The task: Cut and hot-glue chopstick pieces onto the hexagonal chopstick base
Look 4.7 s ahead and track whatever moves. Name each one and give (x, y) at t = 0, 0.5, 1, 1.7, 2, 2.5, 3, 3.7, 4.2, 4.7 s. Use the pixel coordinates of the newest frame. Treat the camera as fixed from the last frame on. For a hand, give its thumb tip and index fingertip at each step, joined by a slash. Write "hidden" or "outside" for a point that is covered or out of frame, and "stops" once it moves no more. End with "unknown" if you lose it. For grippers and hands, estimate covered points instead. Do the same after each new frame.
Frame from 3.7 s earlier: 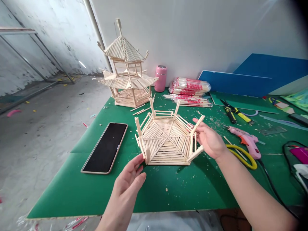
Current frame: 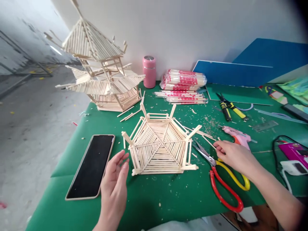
wooden chopstick piece: (210, 143) (256, 142) (179, 138) (143, 170) (143, 173) (152, 172) hidden hidden hidden hidden
right hand: (218, 149)/(214, 148) (247, 139)/(242, 135) (185, 146)/(178, 142) (160, 165)/(160, 169) (160, 168)/(161, 173) (161, 168)/(162, 174) (167, 141)/(171, 146) (207, 129)/(204, 128) (223, 131)/(220, 131) (226, 148)/(228, 149)

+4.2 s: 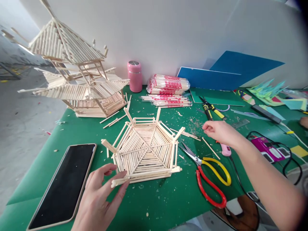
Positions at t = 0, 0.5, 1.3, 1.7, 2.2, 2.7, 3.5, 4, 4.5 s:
wooden chopstick piece: hidden hidden (172, 146) (145, 177) (144, 180) (203, 138) (168, 159) (145, 176) (132, 143)
left hand: (124, 182)/(126, 173) (124, 182)/(126, 175) (124, 183)/(126, 176) (124, 184)/(126, 177) (124, 184)/(126, 176) (123, 182)/(127, 175) (122, 185)/(126, 175) (121, 185)/(125, 175) (96, 206)/(102, 195)
right hand: (205, 132)/(203, 132) (209, 147)/(212, 149) (175, 153)/(174, 150) (152, 176)/(149, 179) (151, 178)/(149, 181) (202, 141)/(200, 137) (173, 161)/(171, 161) (149, 177)/(147, 180) (147, 159)/(142, 161)

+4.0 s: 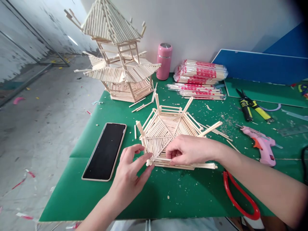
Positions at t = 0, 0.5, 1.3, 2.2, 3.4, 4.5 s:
wooden chopstick piece: (171, 161) (170, 126) (170, 186) (172, 170) (183, 220) (168, 174)
left hand: (148, 163)/(153, 155) (131, 175)/(137, 167) (160, 180)/(165, 183) (166, 169)/(167, 168) (190, 206)/(192, 230) (163, 174)/(164, 173)
right hand: (174, 163)/(172, 165) (186, 145)/(180, 146) (211, 180)/(210, 170) (205, 172)/(206, 160) (201, 192)/(196, 183) (221, 178)/(221, 170)

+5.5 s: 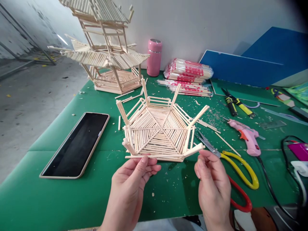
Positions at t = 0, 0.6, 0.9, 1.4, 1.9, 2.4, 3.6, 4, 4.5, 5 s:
wooden chopstick piece: (154, 157) (155, 157) (157, 160) (159, 159) (161, 160) (158, 162) (153, 162) (154, 161) stops
left hand: (150, 156)/(151, 158) (151, 157)/(153, 159) (150, 158)/(153, 160) (152, 159)/(154, 161) (154, 158)/(153, 159) (154, 159)/(154, 162) (138, 164)/(140, 165) (129, 162)/(128, 156) (130, 160)/(130, 156) (132, 160)/(128, 159)
right hand: (200, 162)/(200, 153) (190, 165)/(189, 155) (189, 165)/(189, 155) (190, 164)/(188, 155) (196, 162)/(194, 154) (171, 183)/(165, 160) (167, 173)/(166, 152) stops

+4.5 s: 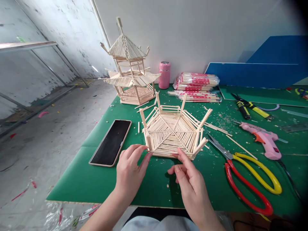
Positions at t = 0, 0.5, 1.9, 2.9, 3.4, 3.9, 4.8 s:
wooden chopstick piece: (167, 154) (167, 153) (155, 161) (195, 196) (179, 197) (187, 187) (142, 165)
left hand: (150, 153)/(149, 150) (150, 152)/(147, 152) (144, 164)/(142, 169) (176, 203)/(178, 214) (175, 196)/(174, 202) (183, 169)/(192, 172) (148, 149)/(153, 159)
right hand: (178, 165)/(178, 149) (178, 166)/(178, 148) (178, 173)/(175, 155) (208, 221)/(202, 199) (185, 203)/(174, 200) (184, 171)/(180, 166) (258, 177)/(254, 167)

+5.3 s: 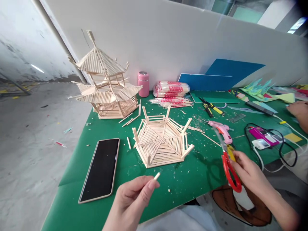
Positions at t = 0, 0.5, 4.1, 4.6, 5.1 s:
wooden chopstick piece: (148, 188) (176, 171) (176, 176) (180, 176) (181, 175)
scissors with red and yellow handles: (227, 157) (216, 171) hidden hidden (203, 183)
left hand: (158, 184)/(160, 197) (183, 163)/(186, 172) (186, 170)/(191, 177) (197, 169)/(198, 187) (194, 168)/(198, 184)
right hand: (230, 159)/(228, 157) (220, 175)/(215, 164) unknown

